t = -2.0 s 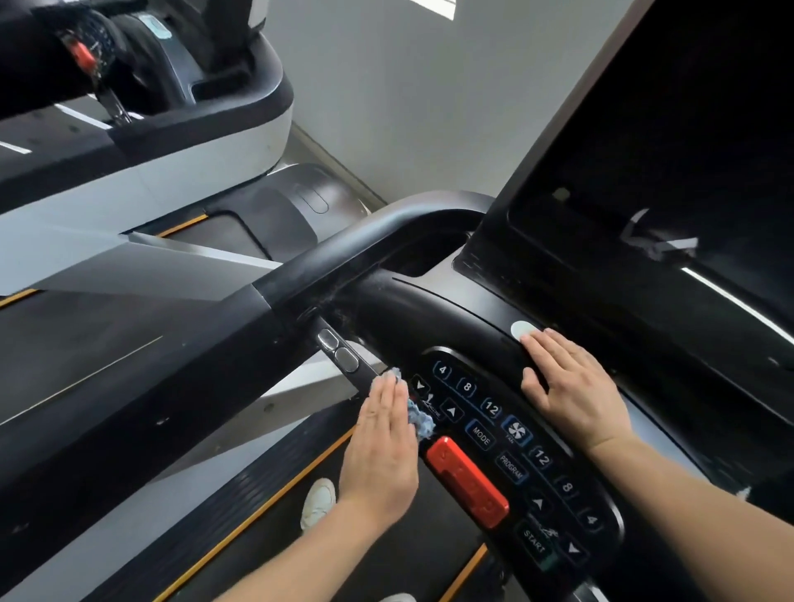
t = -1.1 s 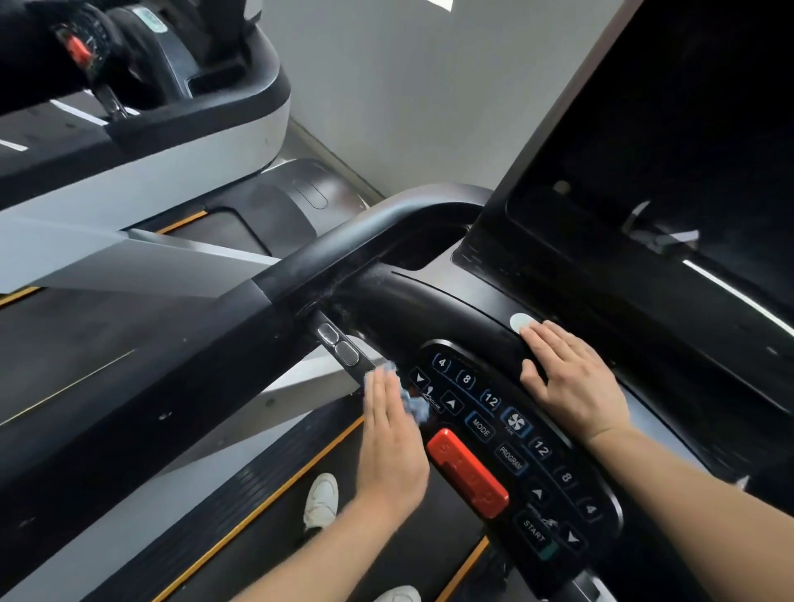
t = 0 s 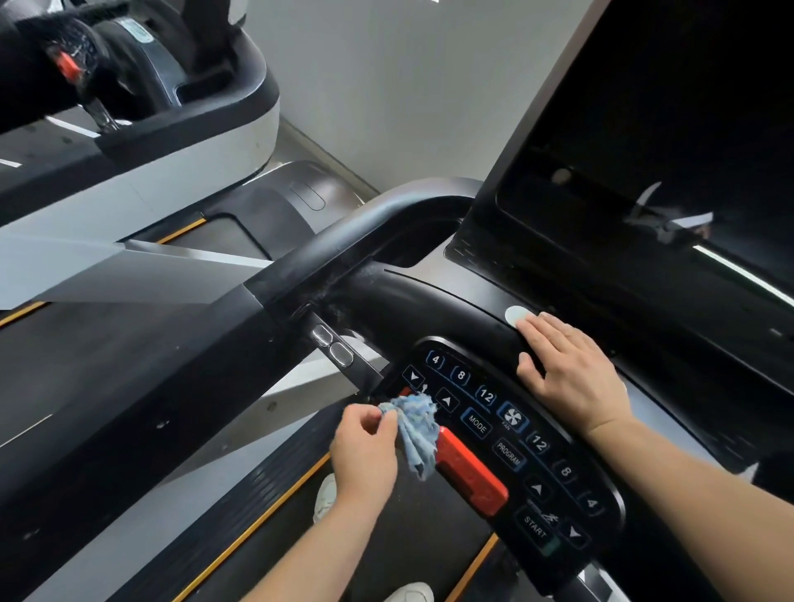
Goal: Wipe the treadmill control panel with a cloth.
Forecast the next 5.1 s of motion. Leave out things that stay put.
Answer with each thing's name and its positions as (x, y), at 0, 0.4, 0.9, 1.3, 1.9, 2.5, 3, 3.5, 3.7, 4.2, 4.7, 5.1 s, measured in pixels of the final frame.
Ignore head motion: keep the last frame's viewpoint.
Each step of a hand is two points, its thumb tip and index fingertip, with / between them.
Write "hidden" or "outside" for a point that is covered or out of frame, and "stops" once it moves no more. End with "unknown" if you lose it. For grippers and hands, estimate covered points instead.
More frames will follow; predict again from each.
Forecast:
blue patterned cloth: (416, 432) (399, 415) (403, 429) (412, 439) (480, 452) (505, 470) (457, 502) (493, 533) (505, 539) (460, 480) (457, 488) (450, 499)
left hand: (386, 412)/(385, 417) (368, 399)/(373, 403) (369, 418)/(377, 420) (401, 413)/(392, 399) (481, 463)/(487, 455) (489, 492)/(509, 493) (439, 468)/(432, 456) (458, 501)/(450, 505) (481, 539)/(475, 522) (441, 462)/(421, 451) (445, 478)/(432, 473) (436, 476)/(427, 477)

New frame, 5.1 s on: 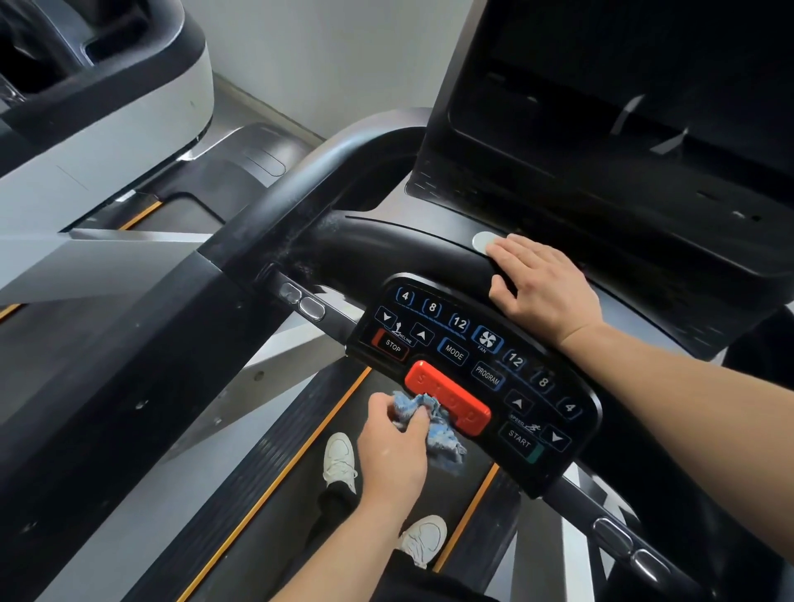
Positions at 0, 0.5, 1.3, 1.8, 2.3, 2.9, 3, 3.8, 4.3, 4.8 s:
blue patterned cloth: (434, 426) (463, 422) (438, 423) (438, 417) (450, 432) (473, 455) (500, 443) (524, 360) (405, 286) (484, 321)
left hand: (419, 407)/(409, 410) (448, 439)/(456, 420) (427, 450)/(433, 421) (425, 450)/(432, 418) (432, 458)/(448, 431) (458, 475)/(471, 450) (478, 457)/(490, 438) (504, 352)/(514, 351) (382, 292)/(397, 284) (462, 323)/(477, 323)

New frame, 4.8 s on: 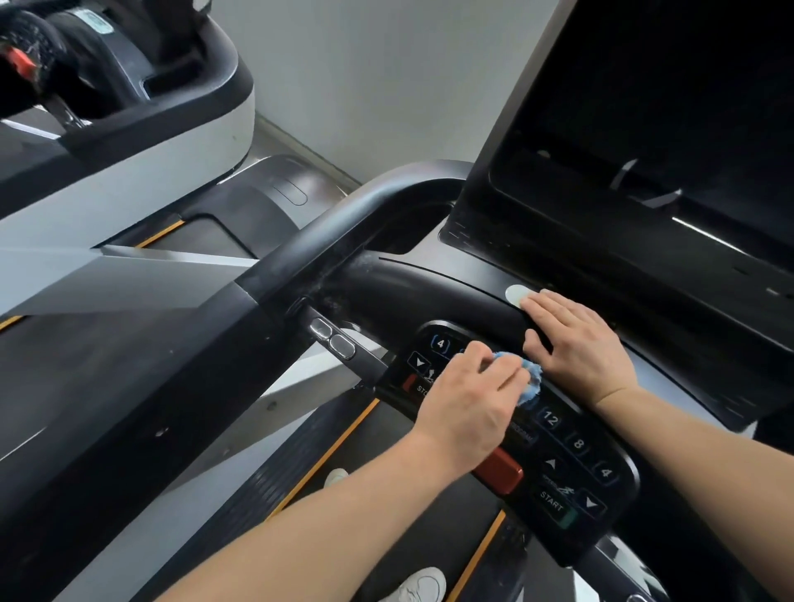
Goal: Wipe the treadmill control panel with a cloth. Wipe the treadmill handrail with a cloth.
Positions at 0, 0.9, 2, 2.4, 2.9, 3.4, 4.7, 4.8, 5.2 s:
blue patterned cloth: (524, 377) (388, 348) (363, 311) (307, 293) (301, 287) (282, 263) (293, 289) (299, 283) (293, 298)
left hand: (502, 378)/(514, 378) (368, 358)/(382, 343) (354, 296)/(364, 286) (295, 301)/(293, 286) (276, 292)/(265, 271) (268, 248)/(295, 267) (252, 312)/(243, 315) (294, 307)/(291, 297) (277, 335)/(288, 327)
right hand: (533, 331)/(529, 300) (534, 331)/(529, 301) (397, 286)/(396, 269) (315, 265)/(294, 264) (299, 250)/(305, 261) (284, 254)/(288, 235) (337, 297)/(332, 299) (318, 296)/(306, 298) (318, 316)/(299, 296)

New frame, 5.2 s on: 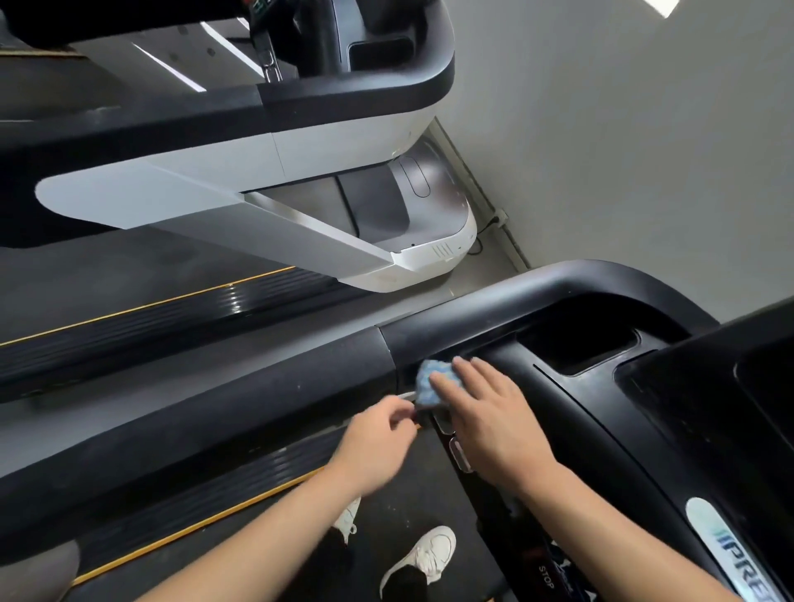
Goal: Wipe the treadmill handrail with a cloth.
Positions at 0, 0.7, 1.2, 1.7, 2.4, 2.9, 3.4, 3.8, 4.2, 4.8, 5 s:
blue patterned cloth: (435, 382) (433, 424) (450, 439) (447, 402) (464, 361) (462, 401) (479, 378) (508, 376) (595, 460) (739, 545) outside
left hand: (409, 422)/(418, 411) (430, 391)/(445, 403) (405, 434)/(442, 387) (401, 425)/(440, 377) (425, 475)/(450, 407) (421, 467)/(448, 405) (419, 462)/(453, 405) (416, 459)/(456, 405) (436, 452)/(456, 411) (702, 540)/(702, 545) outside
right hand: (456, 419)/(442, 382) (438, 469)/(442, 413) (458, 492)/(452, 456) (442, 446)/(440, 398) (481, 407)/(468, 388) (473, 417)/(472, 416) (507, 414)/(483, 405) (533, 403)/(510, 386) (627, 500)/(596, 493) outside/(727, 583) outside

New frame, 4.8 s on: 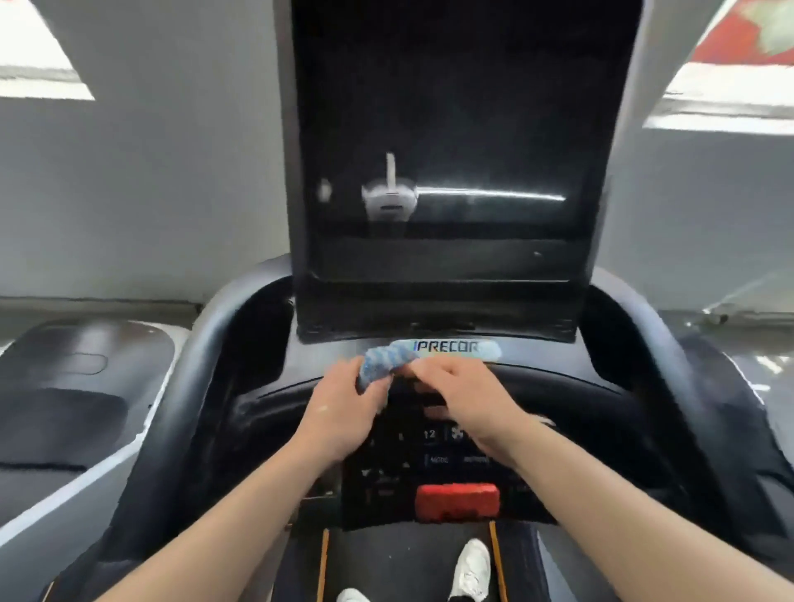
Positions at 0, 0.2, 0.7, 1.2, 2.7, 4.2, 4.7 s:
blue patterned cloth: (387, 361) (484, 361) (665, 402) (645, 453) (650, 442) (651, 489) (623, 481)
left hand: (384, 377)/(384, 380) (464, 376)/(476, 346) (657, 432)/(660, 435) (617, 452)/(628, 472) (631, 436)/(641, 456) (588, 506)/(592, 498) (585, 468)/(590, 479)
right hand: (412, 363)/(404, 383) (525, 416)/(517, 416) (655, 509)/(641, 503) (599, 498)/(603, 487) (611, 498)/(611, 488) (659, 509)/(686, 501) (647, 518)/(654, 496)

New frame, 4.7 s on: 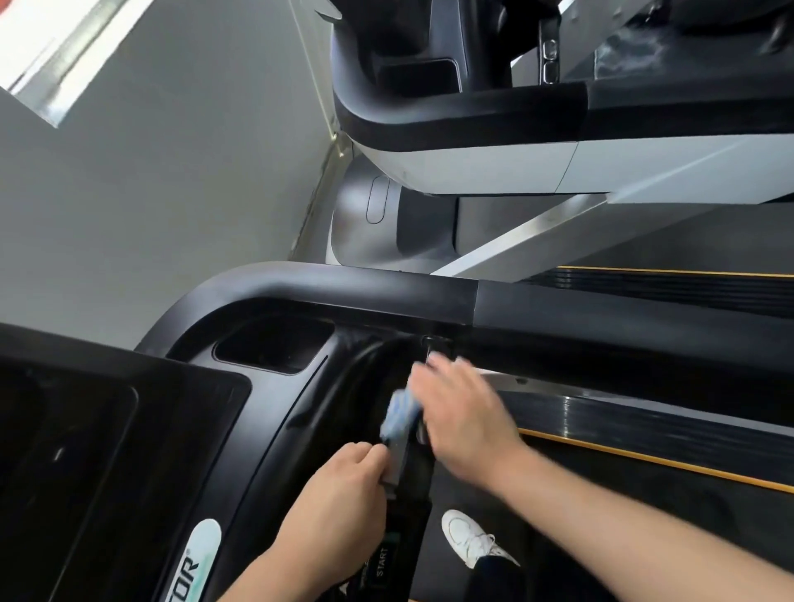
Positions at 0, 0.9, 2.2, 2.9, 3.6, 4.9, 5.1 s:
blue patterned cloth: (401, 416) (403, 470) (200, 590) outside (143, 328) (541, 221) (646, 225)
left hand: (368, 488)/(381, 484) (389, 551)/(400, 509) outside/(136, 574) outside (73, 315)/(141, 290) (468, 225)/(443, 220) (543, 169)/(503, 184)
right hand: (436, 412)/(421, 385) (436, 502)/(419, 468) (174, 588)/(214, 542) outside (38, 144)/(57, 260) (644, 185)/(672, 204) (749, 153)/(769, 207)

